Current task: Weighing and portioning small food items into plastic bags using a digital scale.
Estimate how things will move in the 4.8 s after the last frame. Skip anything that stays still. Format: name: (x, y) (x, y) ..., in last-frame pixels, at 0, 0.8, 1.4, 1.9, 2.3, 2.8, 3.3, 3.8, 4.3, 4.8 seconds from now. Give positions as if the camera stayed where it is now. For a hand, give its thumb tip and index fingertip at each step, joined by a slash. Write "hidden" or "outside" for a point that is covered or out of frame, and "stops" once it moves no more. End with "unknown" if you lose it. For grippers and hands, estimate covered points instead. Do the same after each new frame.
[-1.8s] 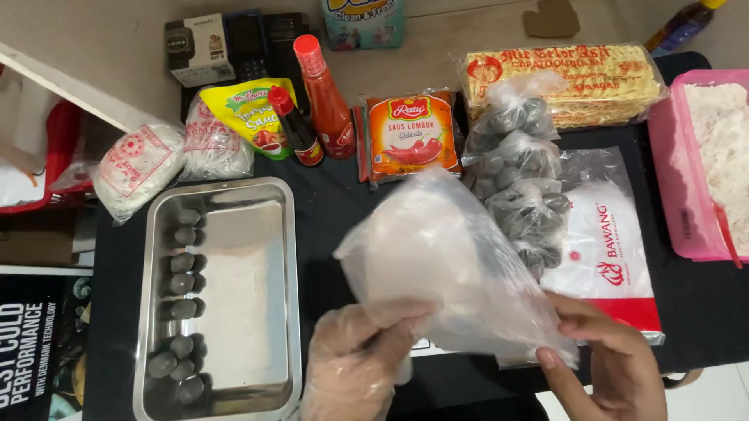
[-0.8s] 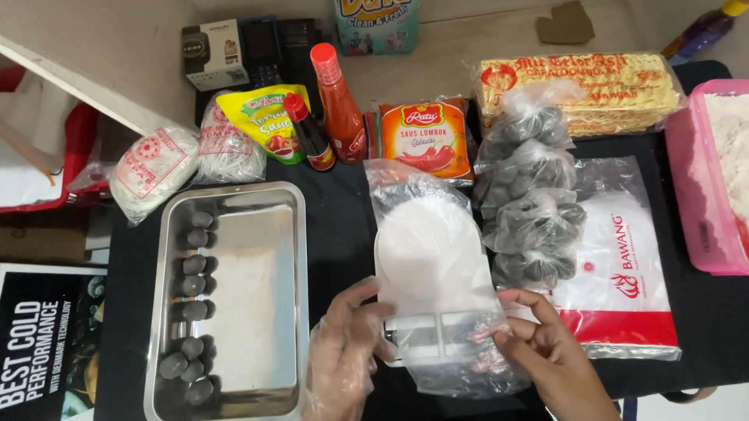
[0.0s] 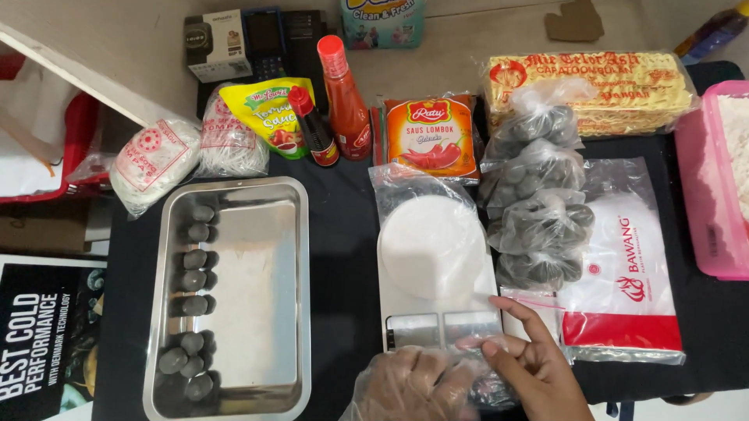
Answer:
left hand: (473, 381)/(473, 361) (458, 355)/(457, 362) (415, 355)/(419, 360) (428, 352)/(405, 333) (428, 350)/(434, 356) (421, 353)/(423, 355) (437, 373)/(425, 361) (426, 355)/(424, 361) (427, 371)/(422, 393) (428, 370)/(407, 356)
right hand: (487, 346)/(488, 299) (475, 381)/(484, 347) (500, 371)/(504, 379) (526, 352)/(521, 357) (504, 367)/(491, 371) (494, 360)/(489, 354) (496, 372)/(499, 368) (490, 377)/(491, 380) (506, 358)/(496, 371) (470, 382)/(497, 329)

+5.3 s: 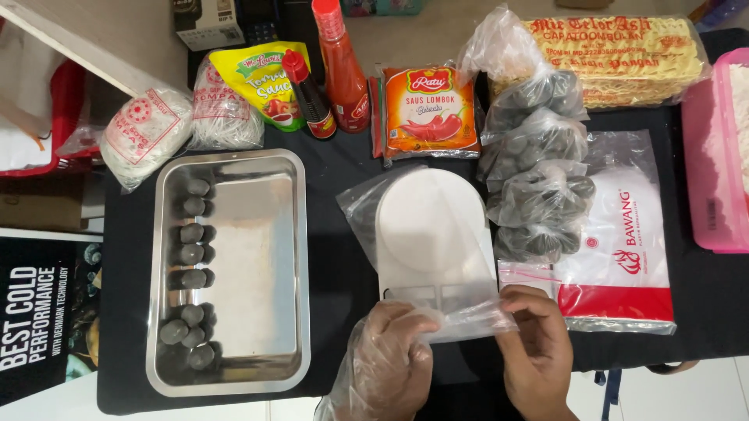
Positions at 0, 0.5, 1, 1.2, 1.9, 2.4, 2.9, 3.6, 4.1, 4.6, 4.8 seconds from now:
empty clear plastic bag: (419, 251) (428, 248) (424, 247) (418, 249) (421, 255) (426, 261) (436, 255) (442, 254) (418, 249) (445, 264) (438, 263)
left hand: (410, 347)/(430, 321) (416, 321)/(420, 317) (415, 308)/(406, 307) (396, 315)/(401, 319) (385, 331)/(406, 320) (398, 321)/(397, 318) (406, 325)/(404, 317) (415, 324)/(399, 312) (408, 319)/(408, 321) (392, 317)/(410, 326) (430, 358)/(412, 335)
right hand: (499, 318)/(505, 306) (498, 317)/(505, 309) (491, 312)/(498, 310) (484, 318)/(488, 318) (486, 330)/(486, 347) (478, 338)/(484, 342) (452, 347)/(467, 329) (494, 330)/(483, 326) (484, 313)/(483, 312) (503, 309)/(492, 313) (486, 350)/(490, 319)

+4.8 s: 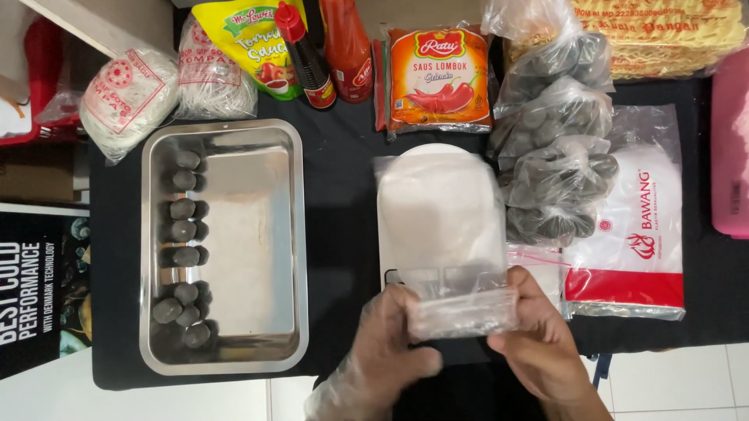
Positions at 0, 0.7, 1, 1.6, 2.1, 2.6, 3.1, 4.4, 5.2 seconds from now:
empty clear plastic bag: (445, 246) (448, 235) (442, 233) (411, 240) (450, 238) (436, 238) (438, 241) (447, 243) (429, 243)
left hand: (434, 346)/(416, 321) (415, 319)/(423, 302) (406, 304)/(405, 291) (388, 291)/(373, 300) (399, 289)/(387, 291) (393, 315)/(418, 308) (401, 297)/(406, 301) (408, 297)/(394, 293) (393, 298)/(395, 302)
right hand: (493, 338)/(498, 306) (493, 304)/(520, 277) (494, 293)/(509, 292) (475, 312)/(471, 303) (509, 320)/(511, 297) (505, 298)/(518, 301) (470, 303)/(491, 303) (475, 317)/(504, 299) (490, 296)/(485, 305)

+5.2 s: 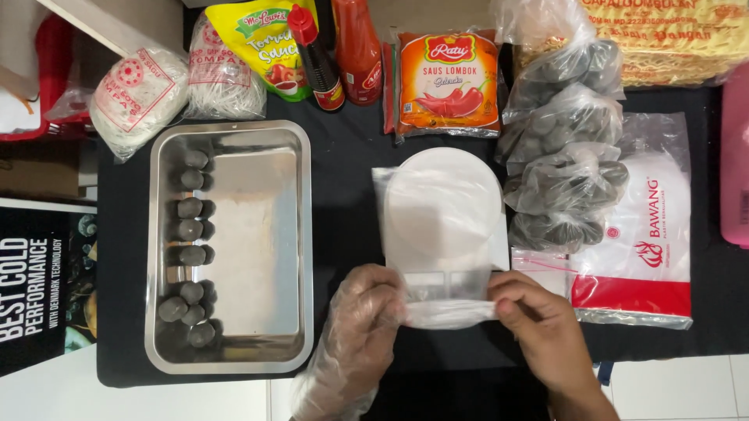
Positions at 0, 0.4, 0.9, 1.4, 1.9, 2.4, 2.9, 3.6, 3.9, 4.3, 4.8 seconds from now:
empty clear plastic bag: (435, 248) (454, 243) (467, 258) (455, 266) (436, 266) (462, 262) (459, 255) (467, 257) (452, 255) (457, 249) (459, 239)
left hand: (400, 304)/(401, 308) (419, 310)/(406, 299) (423, 298)/(425, 297) (430, 310)/(420, 319) (405, 317)/(399, 314) (421, 318)/(422, 307) (404, 303)/(412, 296) (418, 298)/(411, 277) (398, 300)/(393, 287) (411, 279)/(401, 302) (410, 290)/(400, 297)
right hand: (496, 302)/(491, 311) (521, 298)/(512, 310) (514, 328)/(504, 329) (511, 307)/(506, 296) (470, 336)/(490, 317) (479, 314)/(503, 311) (486, 299)/(512, 310) (507, 293)/(513, 267) (468, 309)/(505, 261) (466, 321)/(471, 278) (491, 299)/(514, 297)

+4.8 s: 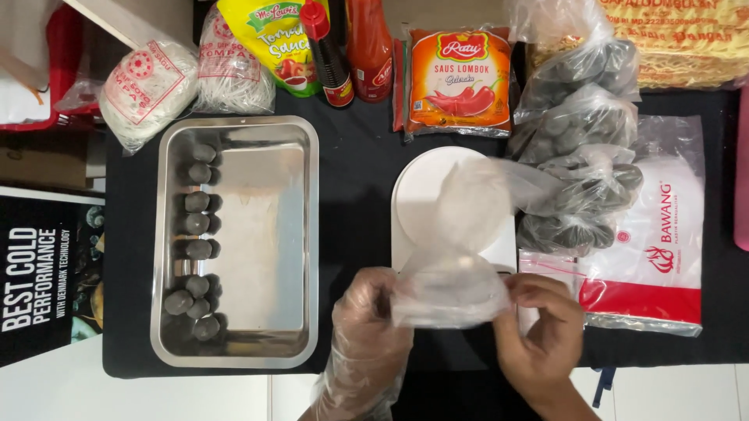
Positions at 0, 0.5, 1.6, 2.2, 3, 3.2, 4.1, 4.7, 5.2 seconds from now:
empty clear plastic bag: (466, 240) (467, 240) (473, 236) (496, 276) (454, 276) (453, 270) (450, 260) (468, 260) (504, 269)
left hand: (416, 290)/(405, 296) (425, 314)/(419, 304) (422, 310)/(399, 285) (414, 292)/(409, 291) (404, 298)/(414, 307) (405, 296)/(425, 298) (407, 292)/(390, 277) (439, 310)/(420, 300) (436, 301)/(444, 293)
right hand: (497, 300)/(520, 299) (513, 294)/(519, 279) (516, 304)/(510, 293) (494, 366)/(494, 336) (494, 298)/(489, 287) (487, 307)/(482, 288) (485, 320)/(488, 302) (486, 309)/(510, 293) (494, 322)/(518, 325)

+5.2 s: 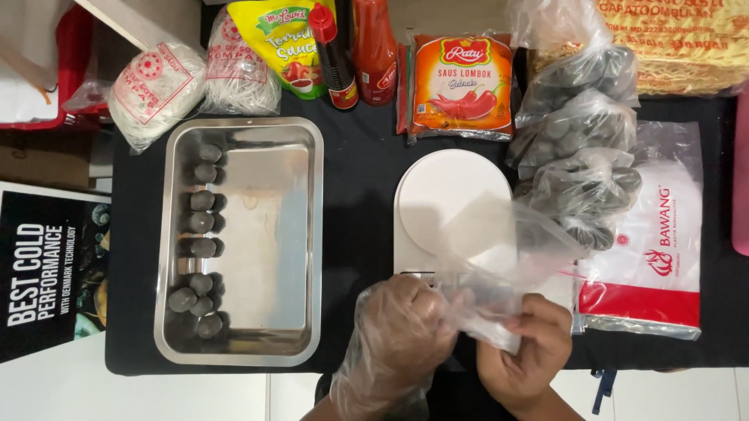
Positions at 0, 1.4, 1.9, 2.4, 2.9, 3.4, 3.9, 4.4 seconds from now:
empty clear plastic bag: (506, 269) (498, 256) (484, 296) (415, 246) (415, 250) (443, 248) stops
left hand: (438, 300)/(446, 292) (440, 327)/(444, 322) (466, 342)/(455, 314) (473, 373)/(494, 362) (394, 310)/(407, 239) (425, 310)/(397, 281) (399, 306)/(405, 289) (393, 292)/(396, 296)
right hand: (495, 322)/(519, 325) (456, 336)/(463, 326) (446, 397)/(423, 367) (464, 360)/(474, 352) (454, 334)/(457, 319) (503, 298)/(497, 289) (477, 308)/(504, 308) (484, 305)/(496, 299)

